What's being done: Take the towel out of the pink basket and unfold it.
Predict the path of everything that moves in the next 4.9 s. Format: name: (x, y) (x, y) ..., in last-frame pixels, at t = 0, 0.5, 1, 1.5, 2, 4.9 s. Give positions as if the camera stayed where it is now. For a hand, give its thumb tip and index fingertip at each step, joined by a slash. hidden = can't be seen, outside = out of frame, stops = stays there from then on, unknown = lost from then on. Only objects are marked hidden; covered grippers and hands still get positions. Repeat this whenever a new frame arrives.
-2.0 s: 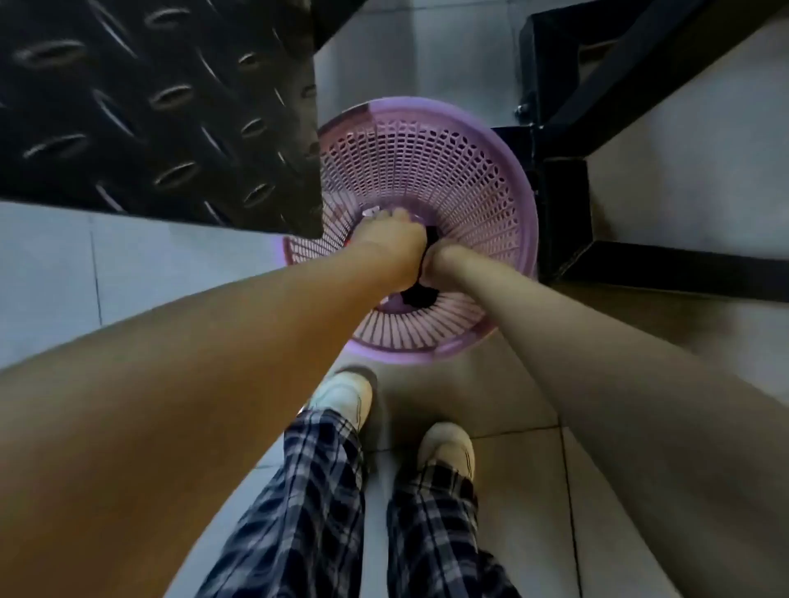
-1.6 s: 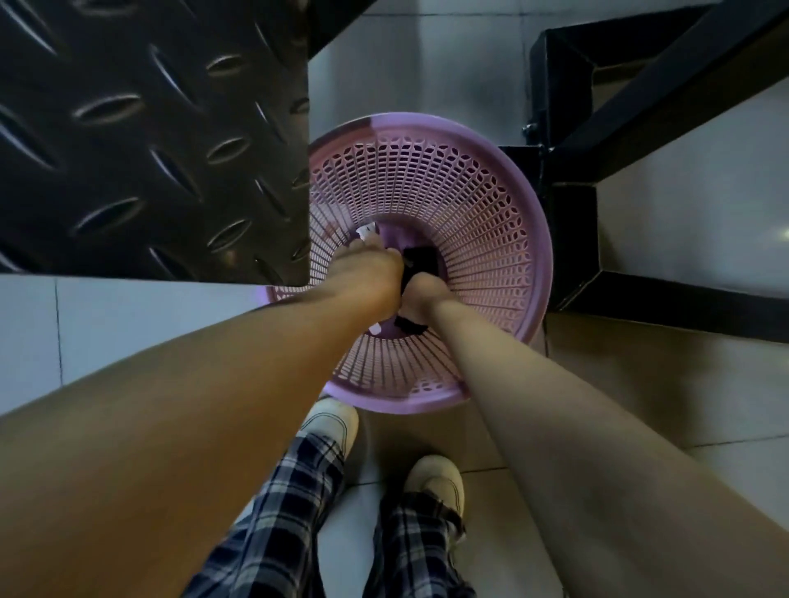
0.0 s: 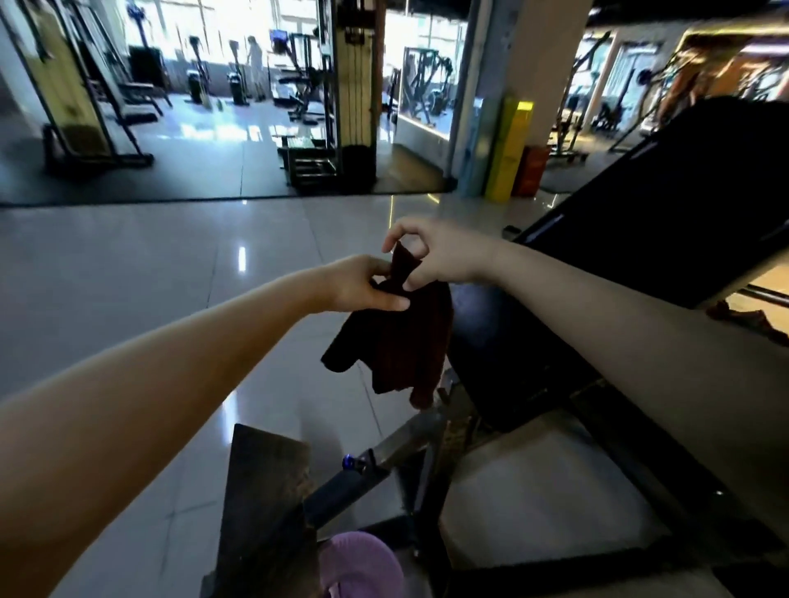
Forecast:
dark maroon towel: (398, 333) (420, 170) (445, 81) (562, 45) (653, 76) outside
left hand: (410, 304)/(409, 286) (419, 93)/(414, 106) outside outside outside outside
right hand: (405, 287)/(384, 252) (435, 90)/(432, 53) outside outside outside outside

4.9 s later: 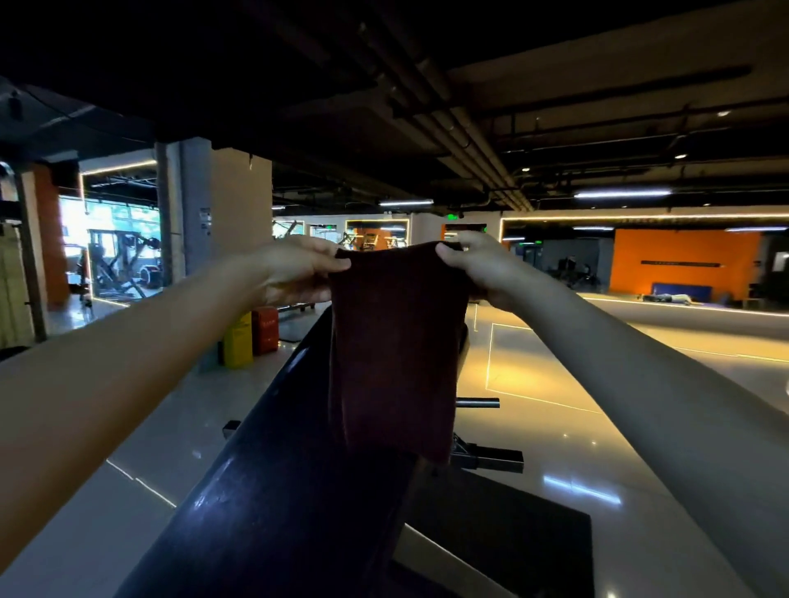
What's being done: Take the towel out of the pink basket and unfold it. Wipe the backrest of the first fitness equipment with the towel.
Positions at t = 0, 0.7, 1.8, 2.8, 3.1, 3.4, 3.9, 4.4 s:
dark maroon towel: (397, 348) (409, 346) (415, 353) (405, 349) (402, 357) (402, 378) (408, 347) (418, 344)
left hand: (348, 269)/(354, 269) (368, 278)/(368, 279) (375, 334)/(378, 328) (356, 424)/(367, 358) (356, 437)/(364, 353) (361, 454)/(367, 364) (357, 456)/(365, 364) (363, 457)/(369, 367)
right hand: (434, 246)/(430, 253) (433, 265)/(443, 268) (439, 321)/(440, 321) (389, 352)/(390, 325) (398, 357)/(387, 339) (404, 384)/(389, 366) (407, 347)/(398, 332) (423, 339)/(409, 323)

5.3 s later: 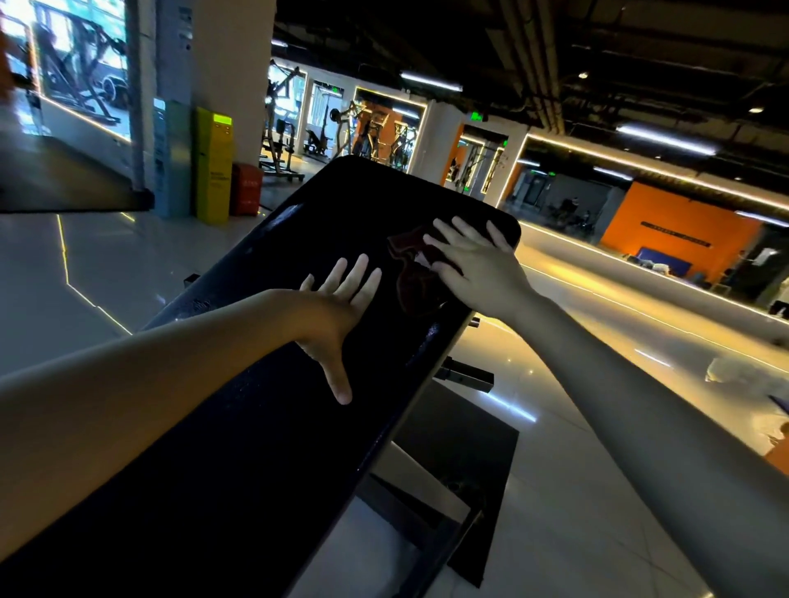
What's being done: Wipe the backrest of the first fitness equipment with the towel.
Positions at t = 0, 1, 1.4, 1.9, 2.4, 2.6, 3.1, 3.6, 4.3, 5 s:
dark maroon towel: (432, 265) (420, 301) (424, 330) (411, 349) (424, 292) (404, 320) (389, 299) (344, 339) (368, 341) (442, 253)
left hand: (342, 406)/(377, 271) (326, 426)/(371, 284) (316, 434)/(368, 292) (317, 435)/(368, 292) (315, 434)/(367, 290) (318, 433)/(366, 292) (292, 449)/(339, 306) (329, 394)/(326, 324) (343, 301)/(347, 277) (399, 217)/(396, 194)
right hand: (436, 259)/(424, 233) (422, 306)/(406, 281) (423, 361)/(398, 331) (389, 374)/(379, 350) (417, 295)/(415, 271) (381, 337)/(381, 314) (380, 299)/(377, 277) (341, 356)/(330, 326) (377, 320)/(364, 285) (470, 210)/(479, 183)

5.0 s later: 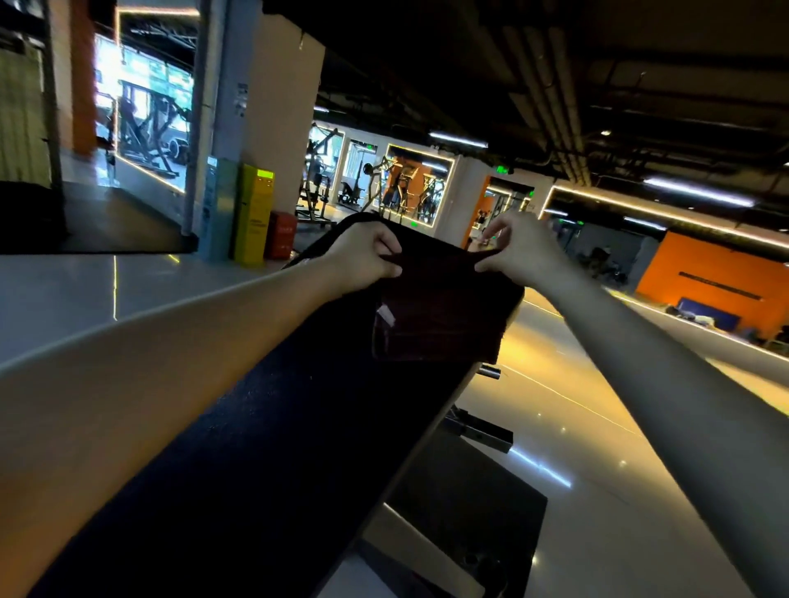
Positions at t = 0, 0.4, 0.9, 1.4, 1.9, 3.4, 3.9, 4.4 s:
dark maroon towel: (444, 308) (426, 307) (405, 277) (413, 303) (402, 270) (385, 270) (339, 237) (368, 265)
left hand: (401, 273)/(399, 252) (371, 369)/(376, 270) (349, 390)/(367, 284) (348, 396)/(364, 285) (351, 398)/(362, 287) (354, 401)/(356, 287) (353, 398)/(342, 290) (357, 404)/(331, 301)
right hand: (472, 267)/(481, 242) (391, 328)/(411, 275) (384, 273)/(387, 245) (390, 314)/(398, 270) (380, 269)/(380, 243) (376, 278)/(364, 247) (329, 243)/(323, 226) (346, 272)/(329, 249)

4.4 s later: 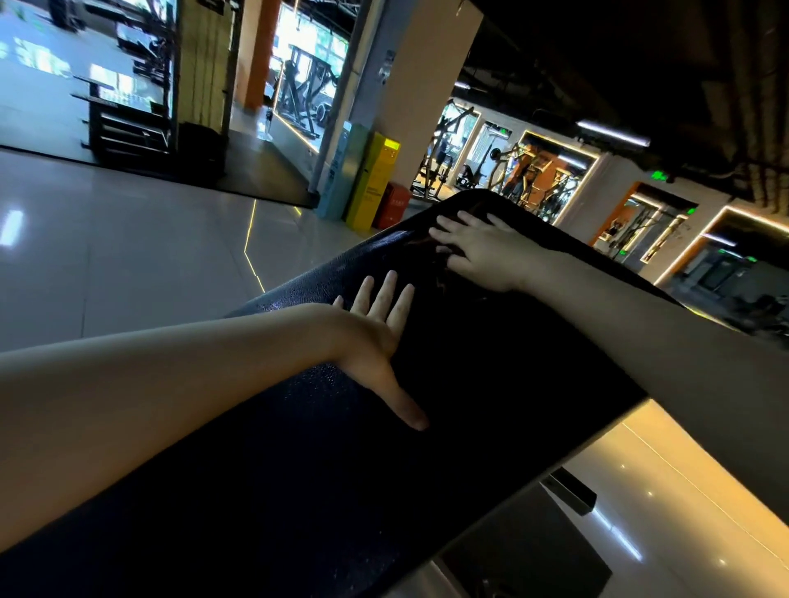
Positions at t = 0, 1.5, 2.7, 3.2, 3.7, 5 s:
dark maroon towel: (471, 253) (416, 277) (363, 271) (378, 312) (332, 283) (334, 316)
left hand: (412, 425)/(415, 287) (381, 429)/(375, 300) (337, 471)/(354, 318) (303, 510)/(336, 339) (304, 510)/(335, 341) (273, 541)/(308, 365)
right hand: (442, 256)/(429, 224) (405, 281)/(385, 253) (351, 275)/(340, 249) (369, 320)/(343, 291) (317, 289)/(309, 262) (326, 315)/(297, 295)

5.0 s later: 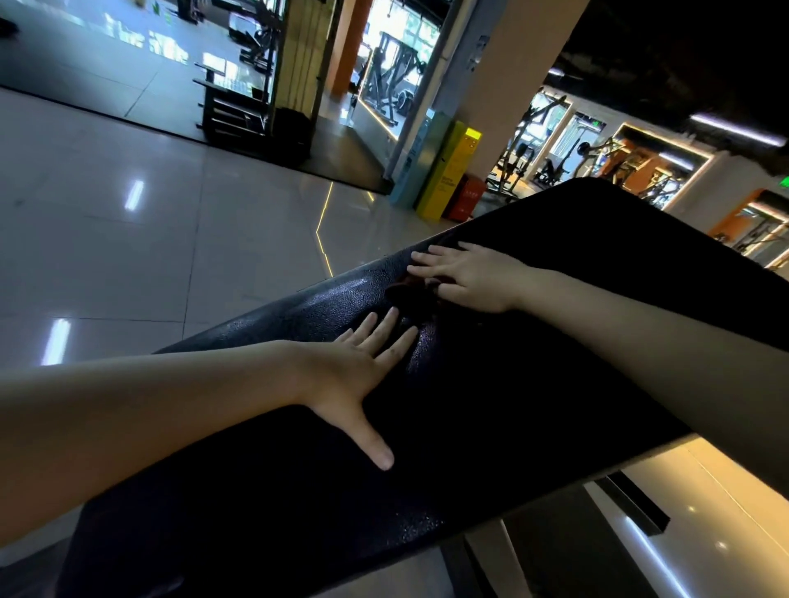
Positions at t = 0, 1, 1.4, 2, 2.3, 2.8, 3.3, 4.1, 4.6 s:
dark maroon towel: (438, 286) (406, 283) (422, 365) (389, 332) (435, 411) (512, 354) (440, 325) (476, 259) (540, 252)
left hand: (385, 463)/(417, 324) (344, 502)/(390, 348) (318, 536)/(360, 379) (324, 540)/(358, 377) (340, 546)/(362, 373) (363, 528)/(367, 366) (368, 525)/(370, 364) (419, 440)/(429, 301) (415, 436)/(427, 299)
right hand: (432, 284)/(406, 263) (392, 286)/(383, 259) (416, 383)/(385, 340) (381, 341)/(365, 307) (425, 442)/(393, 387) (506, 361)/(487, 304) (422, 334)/(425, 287) (459, 261)/(461, 230) (528, 247)/(531, 216)

